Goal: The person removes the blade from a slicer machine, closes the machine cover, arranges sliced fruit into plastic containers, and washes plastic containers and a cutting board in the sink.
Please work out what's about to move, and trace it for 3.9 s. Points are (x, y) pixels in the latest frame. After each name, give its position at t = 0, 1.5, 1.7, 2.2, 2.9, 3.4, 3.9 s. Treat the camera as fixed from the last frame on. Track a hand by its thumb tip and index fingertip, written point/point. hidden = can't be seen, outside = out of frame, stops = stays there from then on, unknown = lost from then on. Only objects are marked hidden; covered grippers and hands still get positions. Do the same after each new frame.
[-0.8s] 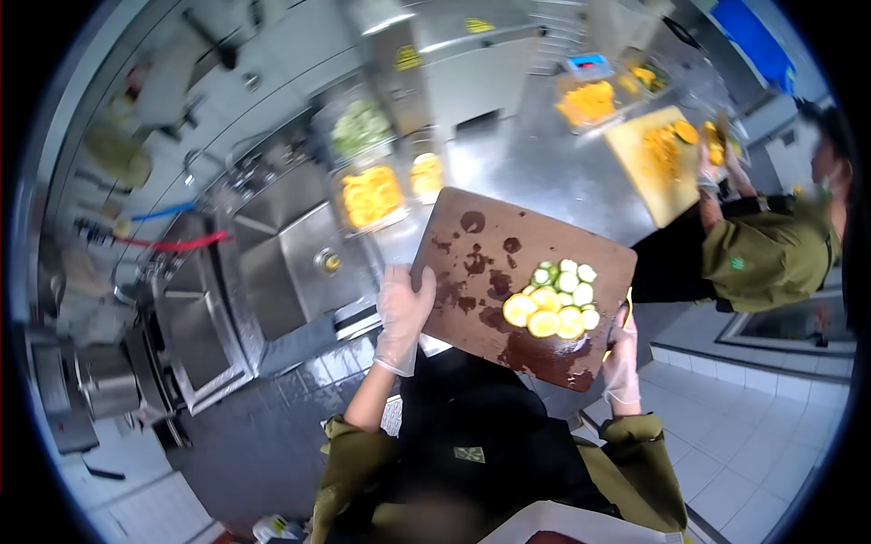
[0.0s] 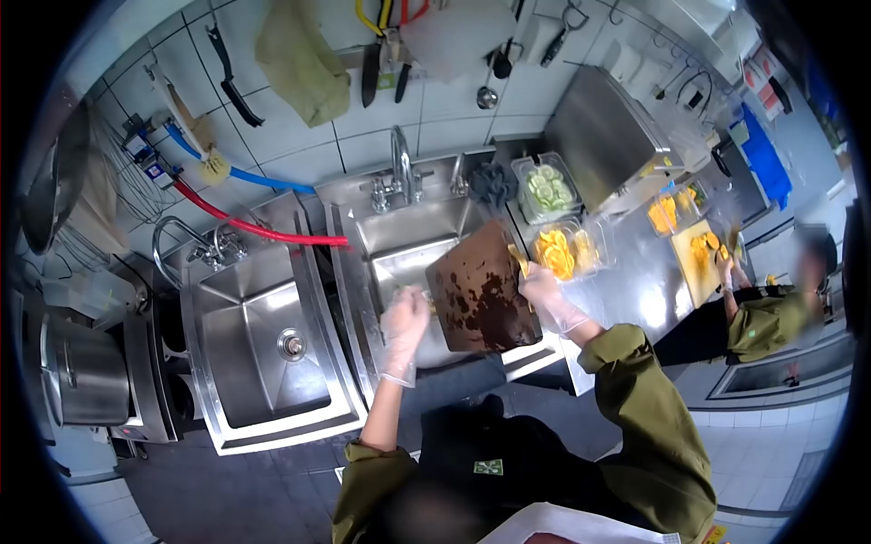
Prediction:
brown cutting board: (483, 290) (405, 259) (418, 264) (468, 296) (472, 302) (483, 297) (499, 290)
yellow-handled knife: (520, 261) (431, 238) (452, 249) (492, 281) (494, 287) (506, 294) (508, 274)
left hand: (423, 294)/(421, 288) (386, 324)/(391, 319) (379, 327)/(383, 323) (413, 301)/(415, 300) (427, 296)/(427, 291) (437, 194)/(441, 179) (461, 216)/(455, 205)
right hand: (521, 282)/(513, 275) (424, 243)/(427, 245) (452, 263)/(450, 262) (491, 292)/(491, 289) (493, 298)/(492, 295) (506, 306)/(505, 303) (510, 288)/(508, 280)

